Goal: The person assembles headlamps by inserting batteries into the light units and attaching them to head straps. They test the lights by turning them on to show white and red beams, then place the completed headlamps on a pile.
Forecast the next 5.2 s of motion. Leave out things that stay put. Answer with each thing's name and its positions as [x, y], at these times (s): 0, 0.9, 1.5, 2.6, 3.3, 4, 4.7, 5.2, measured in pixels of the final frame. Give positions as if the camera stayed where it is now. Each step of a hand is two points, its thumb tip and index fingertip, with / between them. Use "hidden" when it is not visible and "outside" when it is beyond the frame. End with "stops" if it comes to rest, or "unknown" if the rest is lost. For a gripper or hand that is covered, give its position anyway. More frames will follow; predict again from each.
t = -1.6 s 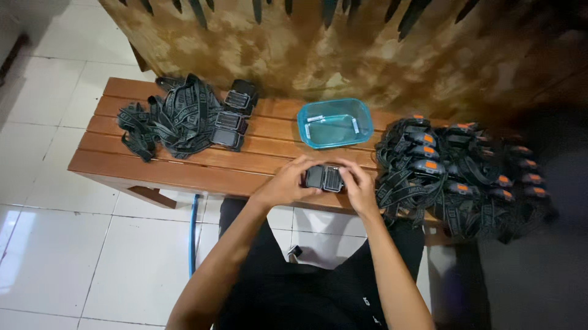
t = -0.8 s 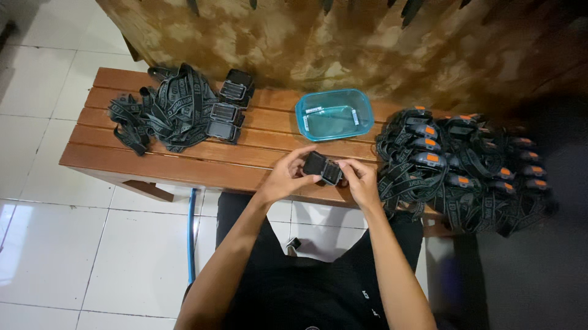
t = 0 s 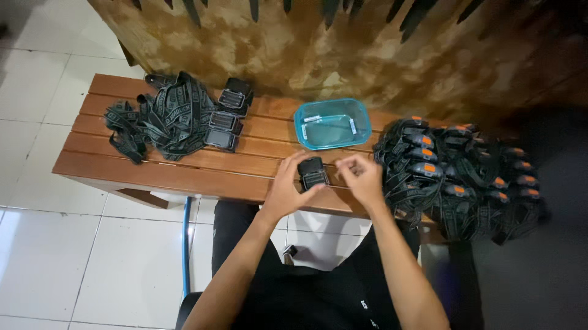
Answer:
small white battery: [304, 132] [328, 148] [345, 159] [316, 183] stops
left hand: [325, 189]/[312, 155] [321, 195]/[309, 157] [328, 194]/[307, 157] [322, 194]/[315, 172] stops
right hand: [336, 166]/[337, 164] [309, 137]/[311, 135] [346, 167]/[347, 148] [325, 186]/[324, 180] [321, 185]/[319, 186] [314, 126]/[312, 116] [320, 125]/[319, 113] [321, 127]/[321, 116]

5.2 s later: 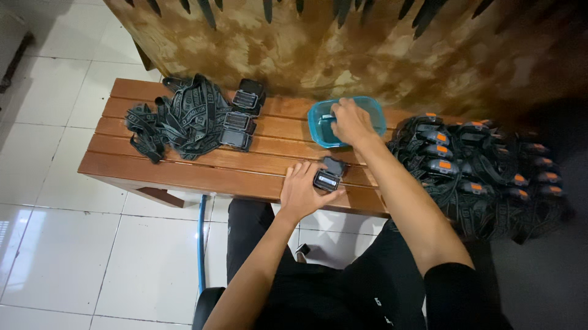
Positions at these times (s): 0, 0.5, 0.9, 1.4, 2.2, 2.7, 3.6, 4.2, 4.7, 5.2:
small white battery: [328, 116] [332, 111] [348, 155] [332, 173] [331, 171] [333, 176] stops
small white battery: [365, 123] [365, 123] [365, 123] [365, 123] [365, 123] [365, 123] [365, 123] [365, 123] [365, 123] [322, 138]
clear blue plastic container: [346, 122] [346, 122] [346, 122] [346, 122] [346, 122] [346, 122] [354, 125] [354, 127] [345, 129] [354, 132]
left hand: [342, 195]/[326, 169] [338, 196]/[320, 168] [336, 187]/[326, 168] [331, 190]/[332, 162] [333, 190]/[327, 161] [340, 195]/[326, 163] [340, 194]/[326, 163] [339, 195]/[327, 164] [344, 187]/[320, 156] [325, 154]/[315, 148]
right hand: [334, 124]/[334, 114] [338, 116]/[335, 114] [351, 152]/[348, 145] [335, 172]/[333, 166] [336, 176]/[331, 171] [374, 124]/[373, 125] [363, 132]/[371, 115] [359, 131]/[369, 114] [360, 120]/[356, 114] [332, 150]/[333, 143]

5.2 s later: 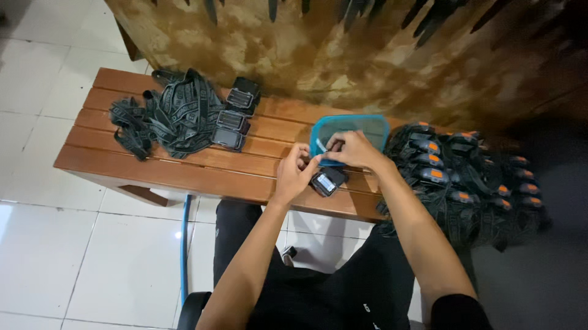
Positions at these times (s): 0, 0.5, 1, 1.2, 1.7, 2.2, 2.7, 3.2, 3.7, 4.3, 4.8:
small white battery: [322, 146] [324, 146] [368, 181] [375, 186] [382, 186] [355, 195] hidden hidden hidden [348, 201] [363, 165]
clear blue plastic container: [349, 139] [339, 131] [323, 119] stops
left hand: [319, 160]/[310, 154] [314, 157]/[304, 153] [308, 143]/[298, 148] [321, 173]/[311, 170] [335, 199]/[324, 168] [328, 200]/[324, 170] [326, 198]/[324, 170] [323, 196]/[322, 171] [326, 198]/[323, 176] [332, 197]/[333, 161] [328, 170]/[336, 162]
right hand: [326, 156]/[327, 149] [325, 151]/[329, 145] [363, 175]/[359, 169] [368, 177]/[361, 170] [355, 180]/[354, 172] [337, 182]/[329, 177] [321, 180]/[318, 175] [320, 189]/[319, 181] [321, 186]/[320, 183] [327, 184]/[336, 168] [336, 170]/[334, 164]

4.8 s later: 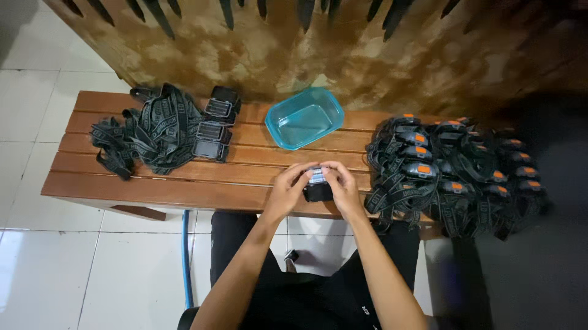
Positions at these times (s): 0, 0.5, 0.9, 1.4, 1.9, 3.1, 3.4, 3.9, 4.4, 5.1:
small white battery: [317, 176] [316, 177] [306, 170] hidden hidden hidden hidden hidden hidden hidden
small white battery: [317, 180] [316, 181] [307, 173] hidden hidden hidden hidden hidden hidden hidden
small white battery: [317, 171] [317, 173] [304, 166] hidden hidden hidden hidden hidden hidden hidden
left hand: [312, 172]/[319, 162] [310, 169]/[317, 165] [301, 164]/[297, 164] [317, 176]/[316, 168] [318, 180]/[313, 162] [319, 183]/[317, 169] stops
right hand: [322, 170]/[320, 164] [326, 165]/[322, 169] [325, 185]/[326, 164] [321, 179]/[321, 165] [320, 179]/[323, 161] [324, 178]/[321, 167] stops

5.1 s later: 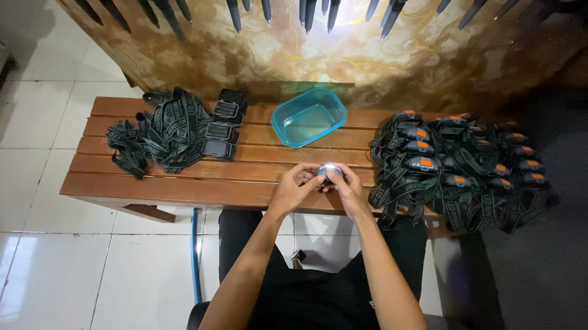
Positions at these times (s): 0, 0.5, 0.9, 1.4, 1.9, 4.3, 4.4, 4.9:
black headlamp unit with orange button: [330, 174] [330, 175] [330, 174] [330, 175] [330, 174] [318, 168] stops
right hand: [330, 172]/[326, 165] [329, 172]/[325, 166] [329, 173]/[325, 166] [329, 174]/[326, 167] [329, 174]/[325, 166] [332, 170]/[337, 164] stops

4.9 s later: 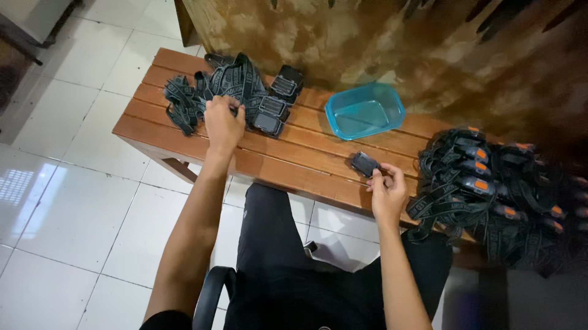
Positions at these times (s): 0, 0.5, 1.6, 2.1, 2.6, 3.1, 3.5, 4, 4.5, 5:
dark elastic head strap with lettering: [231, 107] [245, 62] [358, 183] [371, 186] [373, 186] [368, 176] [369, 176] [375, 190] [391, 203] [380, 204]
left hand: [242, 106]/[236, 106] [226, 30]/[234, 18] [367, 191]/[377, 166] [376, 196]/[383, 175] [370, 174]/[369, 173] [336, 140]/[337, 146] [336, 150]/[336, 147] [346, 186]/[344, 175] [350, 182]/[345, 193] [349, 185]/[348, 182]
right hand: [378, 171]/[382, 166] [381, 172]/[384, 167] [399, 204]/[409, 159] [379, 196]/[391, 171] [389, 199]/[400, 177] [397, 200]/[403, 181] [412, 187]/[415, 173] [425, 204]/[425, 178] [419, 215]/[436, 208] [402, 233]/[404, 215]

